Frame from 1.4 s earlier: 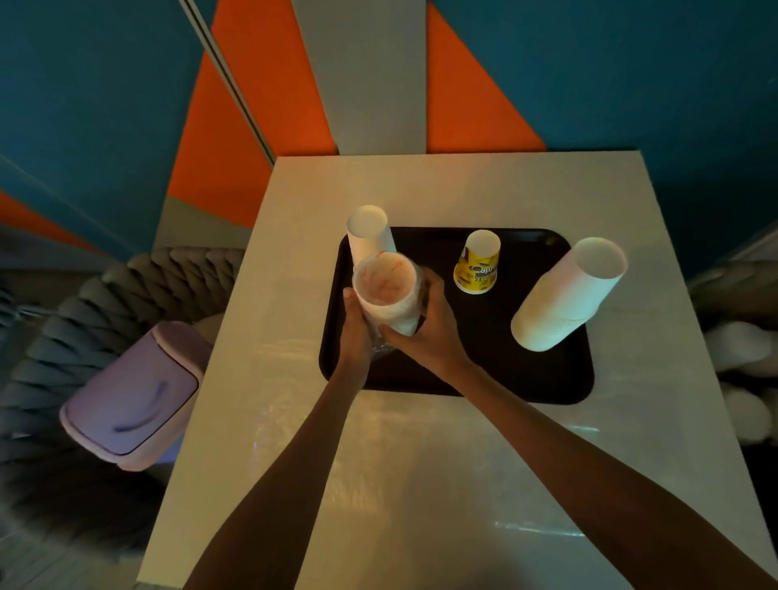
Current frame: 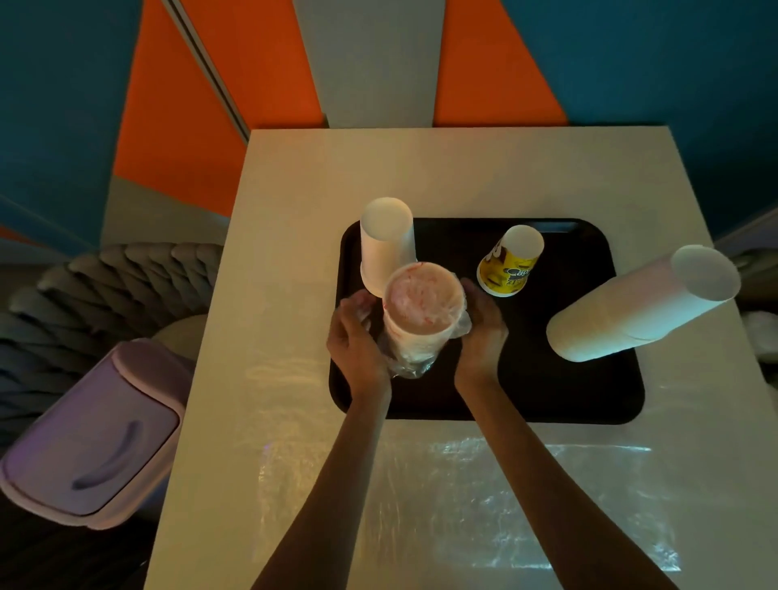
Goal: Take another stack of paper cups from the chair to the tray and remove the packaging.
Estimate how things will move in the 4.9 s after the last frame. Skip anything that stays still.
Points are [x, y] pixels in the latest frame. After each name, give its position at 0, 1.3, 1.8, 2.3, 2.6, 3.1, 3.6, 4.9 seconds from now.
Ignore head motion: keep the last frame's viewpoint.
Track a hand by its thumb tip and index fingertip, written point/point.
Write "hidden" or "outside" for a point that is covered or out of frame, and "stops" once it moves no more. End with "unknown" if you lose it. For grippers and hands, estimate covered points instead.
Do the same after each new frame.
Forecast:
clear plastic sleeve: [417, 335] [418, 295] [423, 275] [419, 299] [420, 295] [435, 284] [410, 373] hidden
left hand: [350, 301]/[375, 294] [324, 280]/[365, 264] [394, 303]/[448, 326] [368, 321]/[381, 319] [328, 275]/[370, 257] [393, 281]/[430, 290] [366, 331]/[384, 328] unknown
right hand: [470, 298]/[455, 285] [489, 267]/[456, 254] [434, 325]/[430, 313] [441, 321]/[437, 309] [485, 259]/[458, 240] [395, 308]/[414, 296] [432, 323]/[423, 320] unknown

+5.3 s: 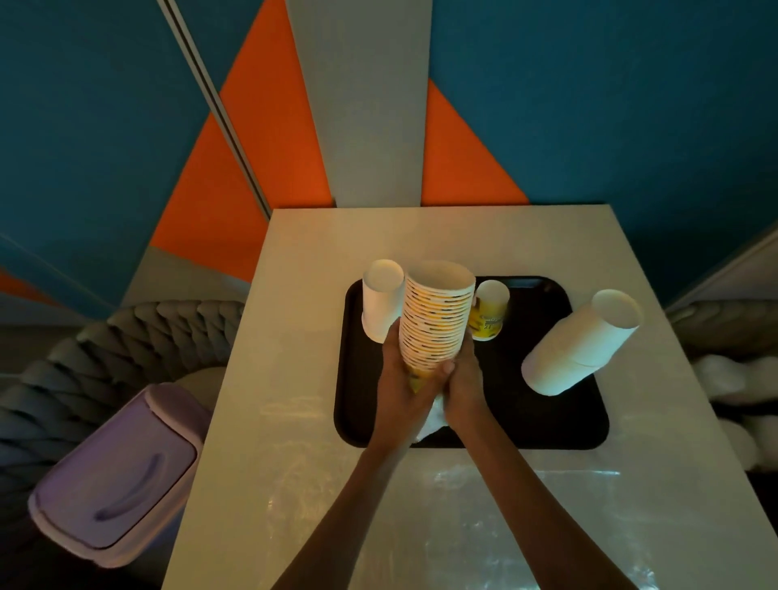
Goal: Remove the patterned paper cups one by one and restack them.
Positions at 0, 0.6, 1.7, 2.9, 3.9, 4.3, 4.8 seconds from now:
stack of patterned paper cups: hidden [409, 331] [408, 337] [396, 326] [411, 339] [412, 347] [396, 334]
clear plastic sleeve: hidden [411, 406] [405, 399] [403, 391] [412, 403] stops
yellow patterned paper cup: hidden hidden [421, 263] [495, 279] [479, 302] stops
yellow patterned paper cup: hidden hidden hidden hidden [415, 295] [420, 290] [455, 288]

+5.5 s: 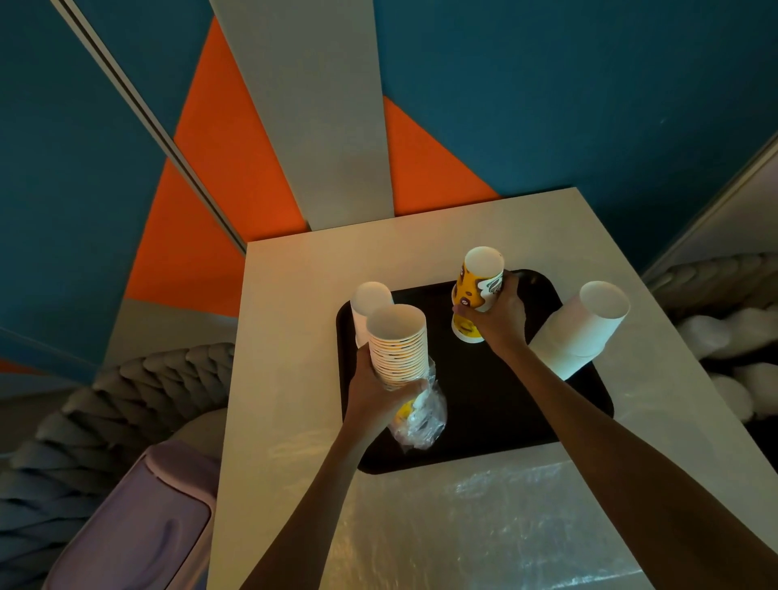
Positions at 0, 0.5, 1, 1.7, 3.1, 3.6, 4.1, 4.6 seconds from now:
stack of patterned paper cups: [400, 356] [404, 356] [416, 357] [418, 365] [411, 358] [427, 358] [430, 361] [419, 368]
clear plastic sleeve: [421, 422] [423, 421] [427, 424] [429, 426] [430, 422] stops
yellow patterned paper cup: [478, 282] [477, 292] [467, 324] [467, 324] [467, 324] hidden hidden hidden
yellow patterned paper cup: hidden hidden hidden [420, 328] [474, 293] [478, 316] stops
left hand: [425, 387]/[385, 340] [429, 388]/[390, 342] [439, 388]/[403, 341] [441, 390]/[407, 342] [434, 385]/[397, 341] [453, 383]/[413, 335] [453, 384]/[413, 335] [444, 388]/[406, 343]
right hand: [455, 307]/[493, 275] [449, 315]/[494, 283] [411, 298]/[425, 265] [396, 327]/[413, 310] [454, 305]/[506, 259] [408, 327]/[416, 290] [409, 343]/[421, 323] [418, 299]/[423, 263]

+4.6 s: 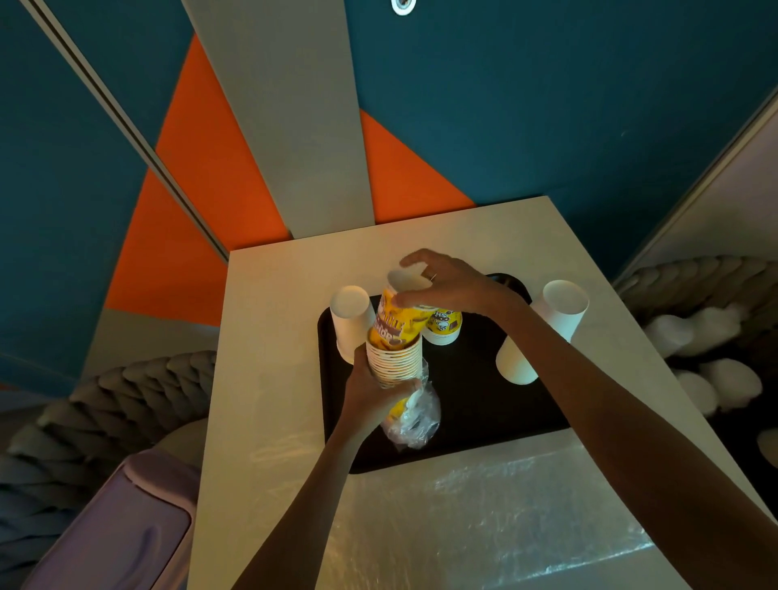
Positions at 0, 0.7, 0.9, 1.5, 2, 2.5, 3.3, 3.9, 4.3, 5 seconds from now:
stack of patterned paper cups: [396, 367] [388, 360] [389, 357] [402, 354] [409, 359] [412, 361] [394, 354] [393, 362] [401, 358] [408, 359]
yellow patterned paper cup: [404, 310] [454, 261] [447, 266] [447, 307] [447, 307] [447, 307] [447, 307] [447, 307] hidden hidden
yellow patterned paper cup: hidden hidden hidden hidden [412, 328] [417, 330] [452, 321] [449, 268] [458, 310] [458, 310]
left hand: [420, 386]/[384, 344] [412, 381]/[373, 341] [413, 380]/[374, 339] [426, 376]/[388, 335] [434, 375]/[395, 331] [434, 378]/[398, 333] [419, 372]/[378, 329] [415, 378]/[375, 336] [425, 376]/[385, 334] [433, 375]/[400, 332]
right hand: [391, 299]/[397, 266] [433, 292]/[460, 255] [427, 297]/[458, 258] [402, 275]/[420, 239] [388, 346]/[403, 325] [390, 342]/[408, 323] [432, 352]/[432, 303] [426, 297]/[459, 257] [417, 271]/[443, 237] [387, 345]/[401, 326]

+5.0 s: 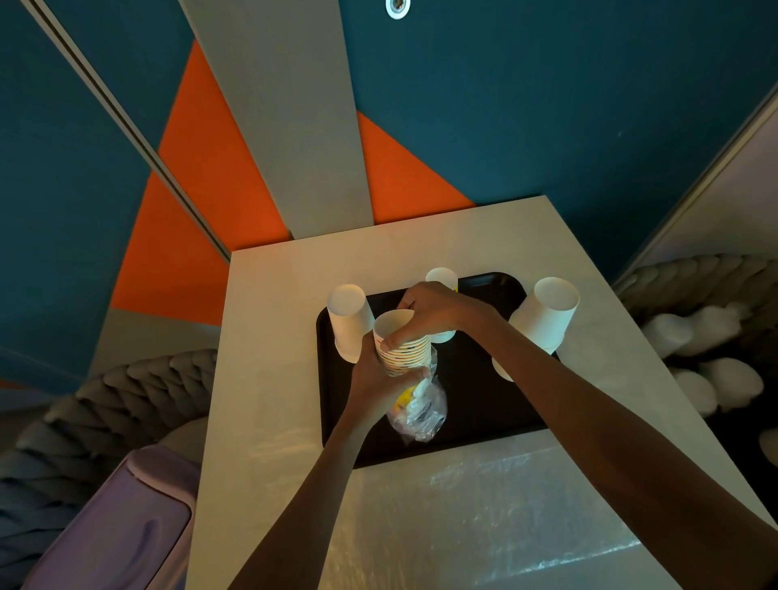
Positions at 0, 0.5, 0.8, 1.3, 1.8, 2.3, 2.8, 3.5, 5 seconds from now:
stack of patterned paper cups: [402, 355] [384, 364] [386, 359] [384, 360] [397, 359] [402, 356] [404, 364] [392, 359] [408, 349]
yellow patterned paper cup: [400, 327] [406, 316] [422, 312] [437, 260] [442, 293] [442, 293] [442, 293] [442, 293] hidden
yellow patterned paper cup: hidden hidden hidden hidden hidden [396, 333] [403, 326] [449, 246] [448, 305]
left hand: [427, 371]/[394, 329] [411, 376]/[372, 337] [410, 375]/[371, 336] [407, 376]/[368, 336] [420, 375]/[383, 333] [425, 372]/[389, 328] [425, 375]/[392, 331] [416, 375]/[379, 332] [433, 367]/[396, 325]
right hand: [380, 341]/[396, 323] [409, 316]/[416, 285] [425, 344]/[426, 309] [420, 294]/[453, 257] [376, 325]/[386, 286] [381, 357]/[398, 337] [383, 332]/[391, 296] [422, 284]/[449, 245] [389, 326]/[406, 317]

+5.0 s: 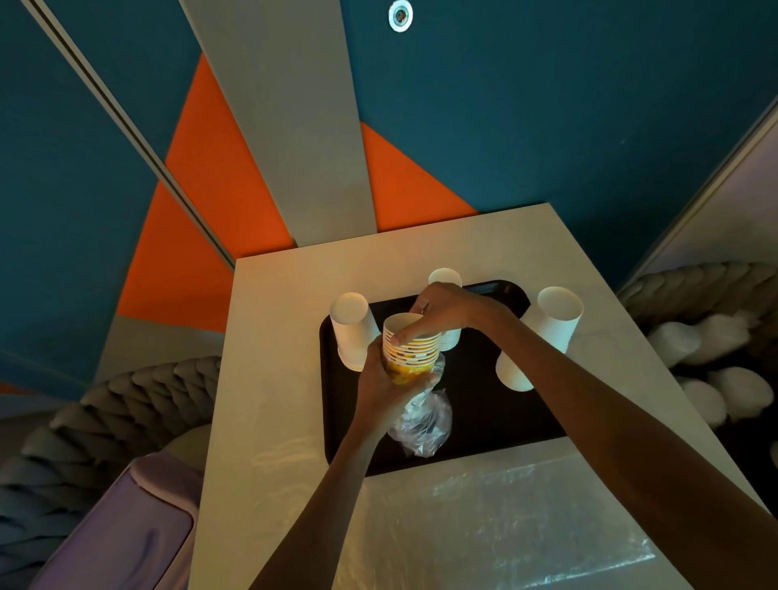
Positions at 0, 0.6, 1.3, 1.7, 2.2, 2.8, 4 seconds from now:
stack of patterned paper cups: [411, 359] [416, 361] [395, 367] [392, 357] [389, 357] [402, 361] [386, 359]
yellow patterned paper cup: [410, 331] [415, 333] [415, 319] [429, 263] [442, 291] stops
yellow patterned paper cup: hidden hidden hidden hidden hidden [399, 337] [417, 312]
left hand: [436, 377]/[399, 334] [436, 381]/[405, 341] [418, 381]/[384, 342] [415, 374]/[379, 336] [412, 374]/[375, 334] [425, 372]/[395, 337] [412, 370]/[376, 333]
right hand: [391, 335]/[408, 327] [392, 336]/[416, 324] [422, 312]/[426, 280] [423, 297]/[439, 259] [425, 306]/[465, 263] [376, 348]/[396, 335] [423, 340]/[424, 309]

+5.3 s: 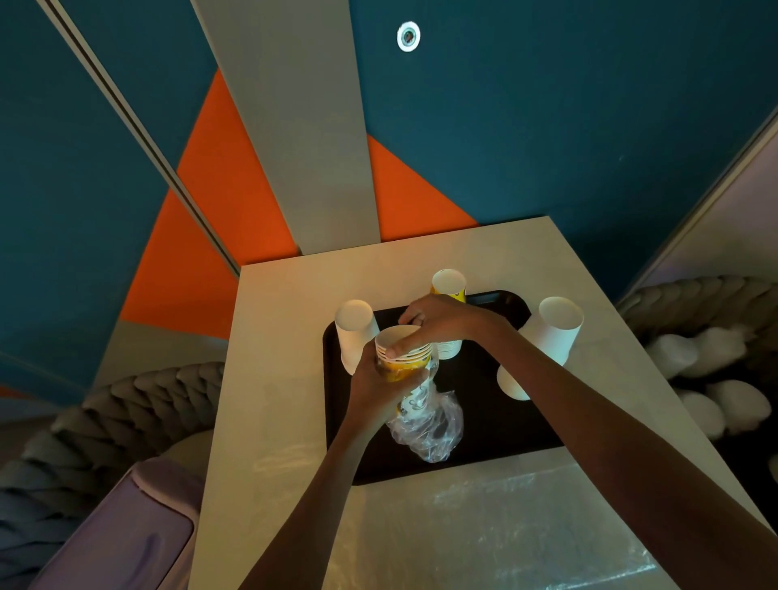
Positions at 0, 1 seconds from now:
right hand: [384, 350]/[399, 335] [383, 337]/[416, 334]

